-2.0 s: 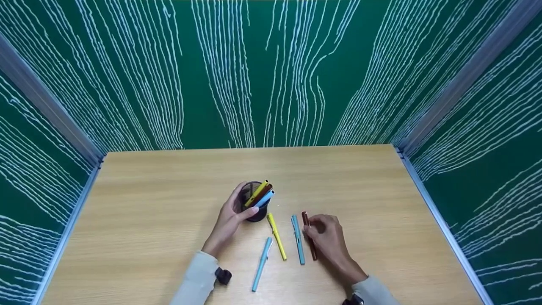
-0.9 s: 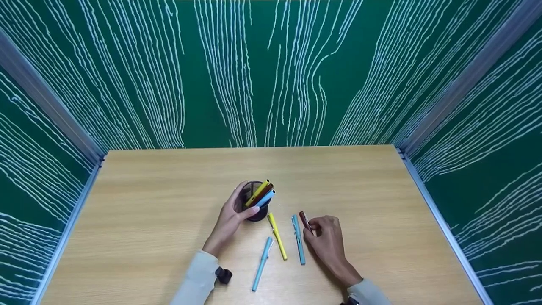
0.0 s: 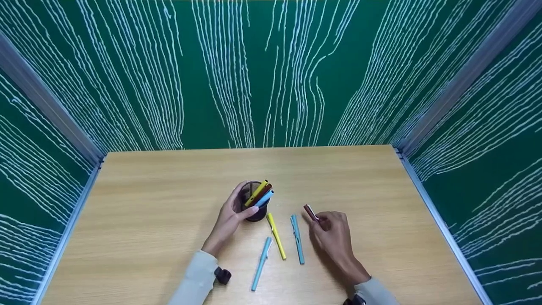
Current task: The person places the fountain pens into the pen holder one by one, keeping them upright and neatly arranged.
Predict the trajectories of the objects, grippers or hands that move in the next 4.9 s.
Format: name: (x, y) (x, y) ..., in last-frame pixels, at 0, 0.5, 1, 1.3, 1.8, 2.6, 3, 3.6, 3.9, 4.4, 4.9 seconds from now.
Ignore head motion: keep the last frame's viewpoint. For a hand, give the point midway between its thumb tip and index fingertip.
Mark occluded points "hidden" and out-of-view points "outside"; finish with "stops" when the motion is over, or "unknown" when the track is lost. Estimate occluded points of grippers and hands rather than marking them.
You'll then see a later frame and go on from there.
dark red fountain pen: (318, 224) (321, 221) (322, 218) (323, 217) (323, 214) (319, 209) (315, 206) (310, 201) (307, 197) (299, 194) (294, 190)
right hand: (325, 218) (327, 215) (329, 213) (331, 213) (332, 210) (329, 206) (327, 202) (321, 197) (318, 194) (311, 189) (306, 186)

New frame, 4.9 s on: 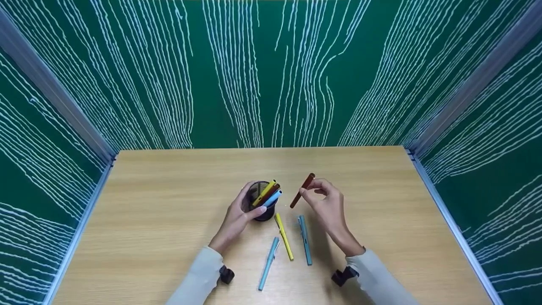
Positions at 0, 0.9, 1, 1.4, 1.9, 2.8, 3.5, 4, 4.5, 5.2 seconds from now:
dark red fountain pen: (302, 191) (290, 187) (290, 186) (286, 185) (282, 191) (277, 198) stops
right hand: (314, 187) (302, 183) (301, 182) (297, 181) (292, 189) (290, 195) (294, 194) (298, 197) (307, 203) (315, 211)

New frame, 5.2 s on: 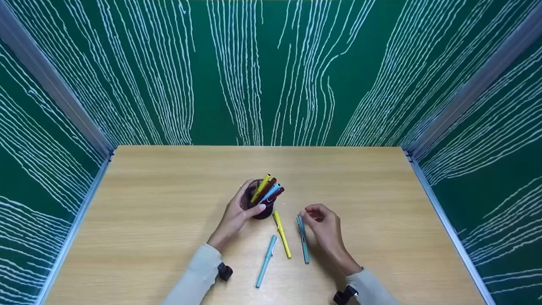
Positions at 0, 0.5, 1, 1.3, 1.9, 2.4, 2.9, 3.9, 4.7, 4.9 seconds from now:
light blue fountain pen: (303, 239) (303, 239) (303, 239) (303, 239) (303, 239) (304, 238) (306, 233) (321, 221) (322, 214) (322, 212)
right hand: (314, 210) (313, 218) (314, 223) (313, 223) (310, 223) (309, 223) (310, 225) (327, 214) (327, 206) (327, 204)

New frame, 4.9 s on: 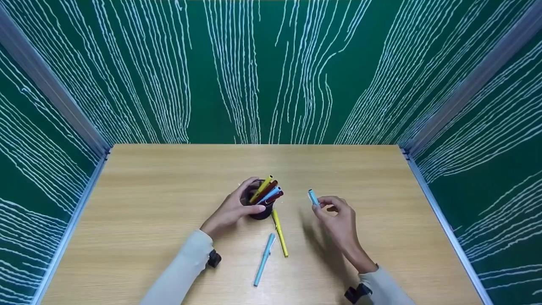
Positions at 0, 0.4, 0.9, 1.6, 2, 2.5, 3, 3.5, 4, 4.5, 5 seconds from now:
light blue fountain pen: (319, 210) (317, 207) (311, 202) (300, 194) (294, 190) (288, 183) (282, 182) (277, 186) (267, 192) stops
right hand: (325, 202) (324, 198) (319, 192) (312, 185) (307, 182) (302, 175) (298, 175) (294, 182) (293, 181) (297, 184) (300, 195)

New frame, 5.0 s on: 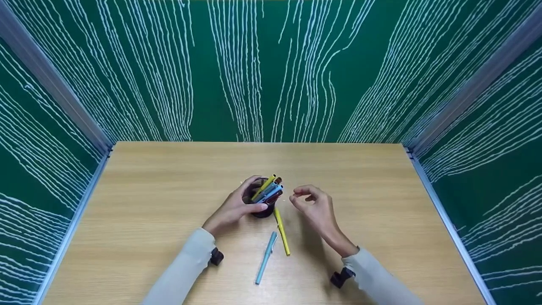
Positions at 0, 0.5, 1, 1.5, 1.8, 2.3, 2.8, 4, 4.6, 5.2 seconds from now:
yellow fountain pen: (282, 231) (282, 231) (282, 231) (282, 231) (282, 231) (282, 231) (284, 229) (295, 231) (295, 229) (292, 221)
right hand: (303, 194) (301, 203) (297, 213) (294, 220) (292, 221) (288, 221) (290, 221) (299, 228) (299, 224) (296, 216)

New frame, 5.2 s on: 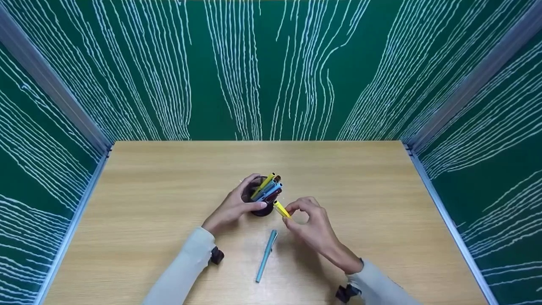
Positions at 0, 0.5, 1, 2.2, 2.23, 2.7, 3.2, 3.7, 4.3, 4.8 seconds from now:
yellow fountain pen: (291, 219) (288, 207) (282, 192) (278, 185) (278, 185) (265, 194) stops
right hand: (295, 214) (292, 203) (292, 186) (293, 181) (293, 181) (293, 180) (296, 188) (293, 201) (290, 220) (288, 235)

